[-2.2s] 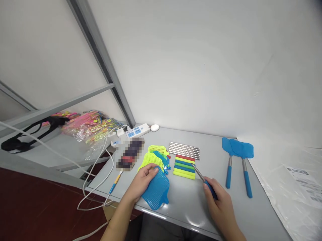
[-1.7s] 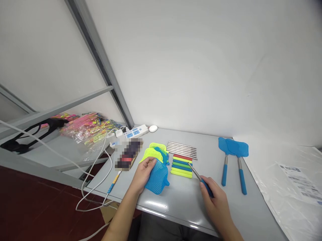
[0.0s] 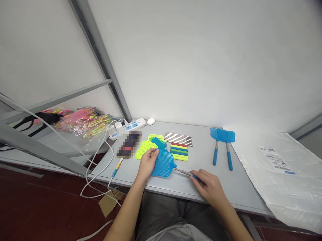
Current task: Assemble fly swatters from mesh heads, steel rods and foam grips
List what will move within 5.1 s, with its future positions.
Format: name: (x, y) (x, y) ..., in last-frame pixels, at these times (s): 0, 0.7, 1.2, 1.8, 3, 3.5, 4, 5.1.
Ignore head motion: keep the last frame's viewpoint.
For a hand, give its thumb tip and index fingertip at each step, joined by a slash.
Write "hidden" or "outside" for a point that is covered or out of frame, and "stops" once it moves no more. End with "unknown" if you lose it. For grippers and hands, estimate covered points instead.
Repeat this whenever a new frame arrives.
blue mesh swatter head: (163, 163) (163, 162) (164, 163) (163, 163) (165, 159) (168, 150) (160, 152) (158, 160)
left hand: (159, 150)/(160, 151) (159, 152)/(159, 151) (159, 152)/(158, 151) (158, 152)/(158, 150) (158, 147)/(160, 146) (176, 154)/(176, 150) (173, 158)/(175, 155) (172, 165)/(171, 159)
right hand: (193, 178)/(190, 174) (196, 176)/(192, 172) (195, 177)/(192, 171) (194, 177)/(192, 172) (196, 176)/(193, 170) (198, 176)/(195, 170) (191, 179)/(189, 175) (210, 174)/(212, 185)

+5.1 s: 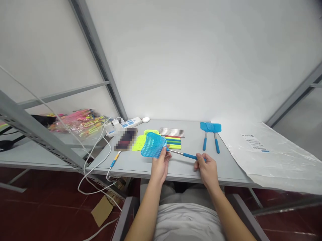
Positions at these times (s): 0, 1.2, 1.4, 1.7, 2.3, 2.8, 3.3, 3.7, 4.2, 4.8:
blue mesh swatter head: (153, 145) (151, 147) (152, 145) (145, 147) (145, 150) (152, 153) (134, 144) (140, 151) (128, 148) (125, 133)
steel rod with blue grip: (183, 154) (184, 159) (185, 158) (193, 160) (205, 159) (207, 160) (209, 158) (216, 162) (207, 162) (208, 156)
left hand: (165, 148)/(165, 145) (166, 151)/(168, 152) (166, 150)/(168, 151) (158, 149)/(162, 150) (174, 152)/(179, 155) (182, 155)/(187, 157) (154, 146)/(158, 150) (177, 155)/(182, 157) (160, 153)/(167, 156) (147, 141)/(153, 141)
right hand: (198, 153)/(201, 163) (194, 165)/(196, 165) (197, 165)/(198, 164) (208, 165)/(207, 164) (223, 161)/(229, 162) (209, 157)/(205, 160) (222, 158)/(218, 159) (215, 159)/(212, 161) (213, 163)/(209, 164) (227, 160)/(222, 160)

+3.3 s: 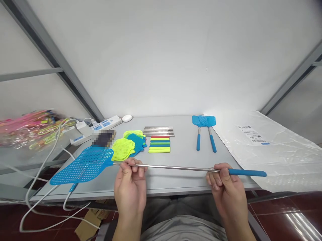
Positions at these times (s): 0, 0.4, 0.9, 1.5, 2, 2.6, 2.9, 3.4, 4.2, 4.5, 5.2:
blue mesh swatter head: (85, 166) (102, 172) (66, 178) (51, 154) (45, 135) (43, 118) (28, 108) (33, 109) (49, 124) (57, 131) (76, 146)
steel rod with blue grip: (206, 169) (217, 174) (204, 178) (206, 168) (199, 161) (194, 157) (190, 155) (183, 149) (170, 151) (170, 152) (175, 155)
left hand: (125, 161)/(133, 165) (161, 169)/(170, 169) (133, 173)/(145, 174) (111, 155)/(123, 154) (137, 148)/(147, 151) (157, 147)/(168, 147) (141, 140)/(151, 142) (145, 138)/(153, 139) (144, 143)/(149, 145) (148, 147)/(153, 149) (152, 153)/(155, 153)
right hand: (223, 166)/(217, 167) (215, 168)/(211, 171) (212, 176)/(206, 177) (231, 169)/(224, 169) (237, 165)/(230, 164) (234, 164)/(226, 163) (229, 161)/(222, 161) (242, 159)/(239, 158) (241, 156)/(238, 158) (237, 158)/(233, 161) (227, 156)/(221, 155)

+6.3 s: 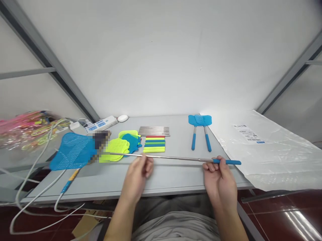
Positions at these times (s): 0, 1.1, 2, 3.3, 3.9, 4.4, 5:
blue mesh swatter head: (73, 151) (60, 180) (123, 162) (138, 127) (217, 121) (215, 120) (218, 120)
steel rod with blue grip: (179, 159) (180, 169) (193, 161) (172, 157) (219, 137) (214, 137) (214, 136)
left hand: (144, 154)/(150, 161) (83, 175)/(102, 170) (139, 160)/(150, 153) (152, 133)/(162, 137) (202, 146)/(200, 138) (209, 151)/(203, 142) (209, 149)/(208, 140)
right hand: (222, 157)/(218, 157) (226, 160)/(223, 162) (221, 157)/(216, 160) (180, 166)/(178, 162) (220, 142)/(220, 142) (213, 141)/(215, 137) (212, 140)/(215, 135)

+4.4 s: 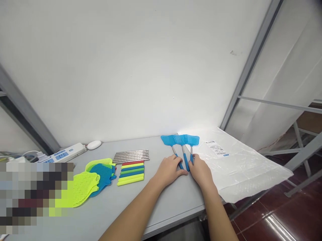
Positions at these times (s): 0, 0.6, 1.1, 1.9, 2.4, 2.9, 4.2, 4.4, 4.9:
neon yellow foam grip: (131, 181) (131, 181) (131, 181) (131, 181) (131, 181) (136, 184) (139, 197) (143, 197) (143, 193)
steel telescopic rod: hidden hidden hidden hidden hidden hidden (136, 140) (147, 148) (166, 171)
left hand: (189, 172)/(183, 163) (189, 171)/(187, 161) (187, 172)/(185, 164) (188, 174)/(185, 164) (167, 179)/(164, 176) (122, 181)/(127, 180) (128, 192)/(130, 191) (131, 191)/(134, 189) (136, 188)/(141, 185)

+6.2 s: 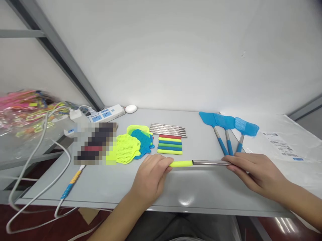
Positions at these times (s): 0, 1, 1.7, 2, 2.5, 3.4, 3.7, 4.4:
neon yellow foam grip: (178, 164) (185, 172) (160, 182) (158, 180) (173, 167) (95, 180) (95, 180) (185, 170)
steel telescopic rod: (211, 163) (216, 172) (189, 178) (181, 177) (150, 175) (83, 171) (81, 170) (200, 165)
neon yellow mesh swatter head: (124, 149) (124, 149) (124, 149) (124, 149) (124, 149) (124, 151) (132, 158) (255, 129)
left hand: (166, 167)/(174, 163) (176, 175)/(183, 172) (122, 154)/(158, 153) (117, 155)/(157, 156) (174, 170)/(177, 172) (90, 180)/(102, 178) (89, 179)/(102, 177) (190, 174)/(191, 176)
right hand: (231, 166)/(224, 163) (228, 177)/(220, 174) (194, 181)/(193, 182) (180, 179)/(186, 184) (178, 170)/(179, 170) (123, 175)/(119, 159) (144, 174)/(132, 168) (248, 153)/(243, 158)

